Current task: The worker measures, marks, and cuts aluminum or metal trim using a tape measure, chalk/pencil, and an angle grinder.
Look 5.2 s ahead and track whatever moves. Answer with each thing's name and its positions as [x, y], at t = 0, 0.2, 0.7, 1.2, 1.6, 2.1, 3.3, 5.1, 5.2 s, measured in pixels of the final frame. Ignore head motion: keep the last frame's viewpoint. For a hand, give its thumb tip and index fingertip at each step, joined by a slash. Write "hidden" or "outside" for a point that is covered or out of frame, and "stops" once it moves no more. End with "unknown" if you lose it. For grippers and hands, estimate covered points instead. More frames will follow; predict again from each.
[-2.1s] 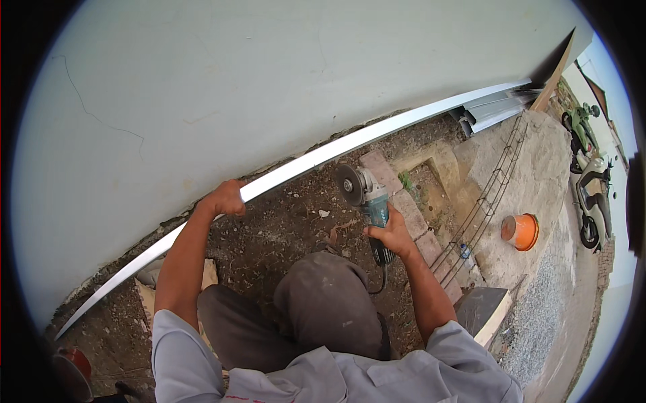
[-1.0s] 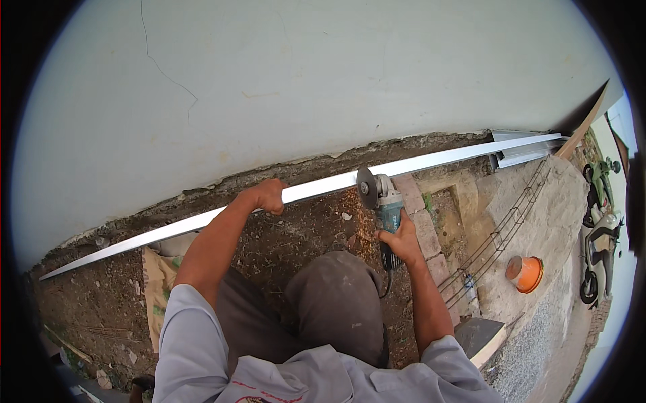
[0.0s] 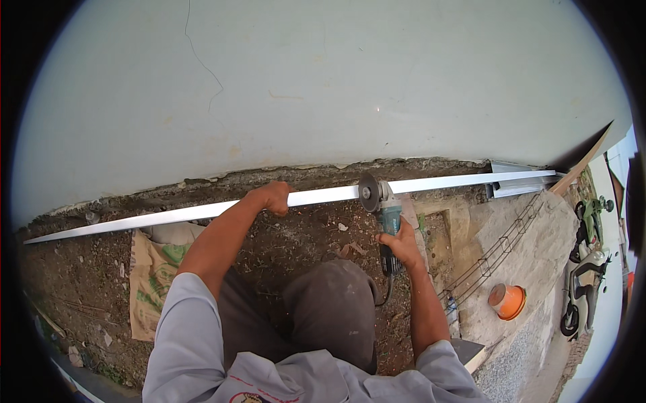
teal angle grinder: [387, 215] [393, 220] [384, 230] [382, 231] [384, 221] [387, 219] [384, 236] [386, 216] [386, 216]
right hand: [379, 236]/[387, 217] [382, 239]/[389, 222] [376, 250]/[386, 230] [375, 250]/[385, 230] [376, 242]/[385, 223] [379, 239]/[387, 222] [378, 256]/[385, 239] [382, 233]/[383, 228] [382, 233]/[384, 228]

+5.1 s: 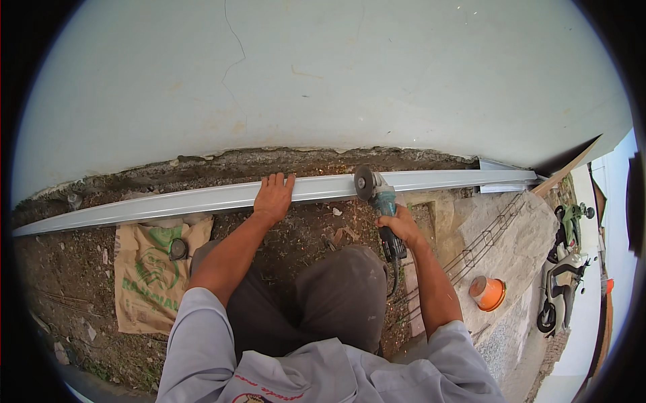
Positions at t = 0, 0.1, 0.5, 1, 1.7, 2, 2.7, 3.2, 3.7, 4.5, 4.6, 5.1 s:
teal angle grinder: [384, 203] [383, 202] [383, 199] [383, 194] [417, 199] [456, 202] [453, 190] [457, 193] [464, 192] [415, 260] [411, 262] [401, 265]
long silver metal channel: [177, 204] [176, 204] [175, 203] [173, 203] [179, 202] [187, 211] [273, 202] stops
left hand: [280, 197]/[289, 177] [280, 197]/[289, 177] [281, 196]/[290, 175] [284, 197]/[291, 177] [274, 202]/[281, 180] [261, 192]/[265, 176] [420, 231]/[422, 208] [434, 223]/[417, 204] [430, 229]/[425, 192] [235, 201]/[235, 189] [225, 210]/[224, 198] [210, 235]/[207, 225]
right hand: [380, 219]/[380, 214] [380, 219]/[381, 215] [380, 216]/[380, 213] [379, 212]/[379, 209] [409, 212]/[411, 210] [447, 210]/[446, 211] [450, 183]/[446, 188] [456, 190]/[446, 191] [461, 180]/[456, 183] [405, 256]/[405, 261] [401, 260]/[401, 265] [392, 263]/[396, 271]

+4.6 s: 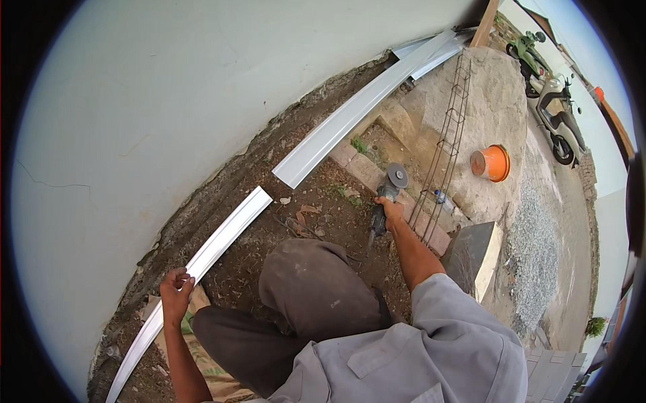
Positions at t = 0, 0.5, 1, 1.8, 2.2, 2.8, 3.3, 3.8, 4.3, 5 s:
long silver metal channel: [361, 103] [361, 103] [361, 103] [361, 103] [361, 103] [338, 109] [299, 128] [209, 229] [184, 261] [157, 275]
left hand: [192, 281]/[186, 271] [200, 305]/[194, 298] [203, 304]/[195, 298] [206, 301]/[199, 295] [204, 285]/[196, 280] [266, 186]/[245, 135] [201, 254]/[187, 219] [156, 327]/[140, 302] [174, 292]/[165, 270] [122, 349]/[104, 355]
right hand: [376, 198]/[380, 202] [374, 203]/[383, 207] [371, 205]/[384, 210] [370, 211]/[390, 212] [360, 143]/[359, 149] [299, 148]/[299, 146] [300, 167]/[307, 134] [328, 130]/[305, 111] [290, 166]/[257, 154] [262, 197]/[226, 184]

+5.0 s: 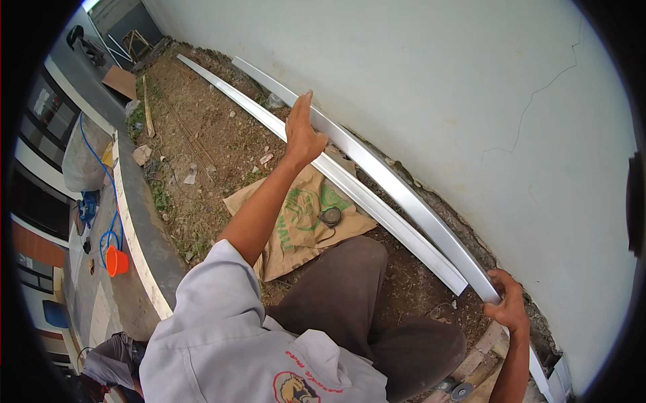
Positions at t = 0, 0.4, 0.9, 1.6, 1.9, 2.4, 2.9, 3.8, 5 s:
long silver metal channel: [399, 189] [381, 201] [397, 215] [400, 195] [377, 196] [322, 205] [287, 164] [235, 154] [191, 140]
left hand: [321, 135]/[309, 106] [380, 179]/[386, 183] [374, 170]/[371, 178] [338, 142]/[360, 142] [301, 119]/[343, 121] [264, 104]/[296, 121] [182, 61]/[234, 87] [122, 75]/[172, 91] [117, 86]/[153, 119]
right hand: [487, 307]/[495, 273] [453, 300]/[455, 271] [473, 330]/[500, 298] [494, 324]/[504, 293] [494, 353]/[505, 312] outside/[511, 375] unknown

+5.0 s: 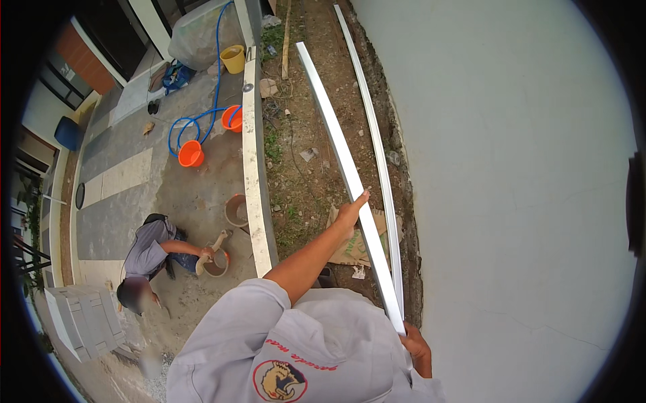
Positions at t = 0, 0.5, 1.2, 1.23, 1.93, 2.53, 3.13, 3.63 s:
long silver metal channel: [363, 212] [368, 184] [382, 109] [382, 106] [379, 69] [374, 53] [371, 64] [375, 63]
left hand: [366, 191]/[362, 204] [369, 163]/[368, 174] [389, 102]/[376, 113] [391, 100]/[378, 110] [379, 73]/[381, 80] [368, 50]/[368, 66] [276, 79]/[267, 85] [286, 97]/[279, 107]
right hand: [391, 335]/[393, 322] [399, 309]/[399, 296] [416, 204]/[426, 207] [417, 200]/[427, 203] [402, 121]/[416, 120] [395, 85]/[410, 86] [373, 79]/[387, 77] [374, 74]/[385, 71]

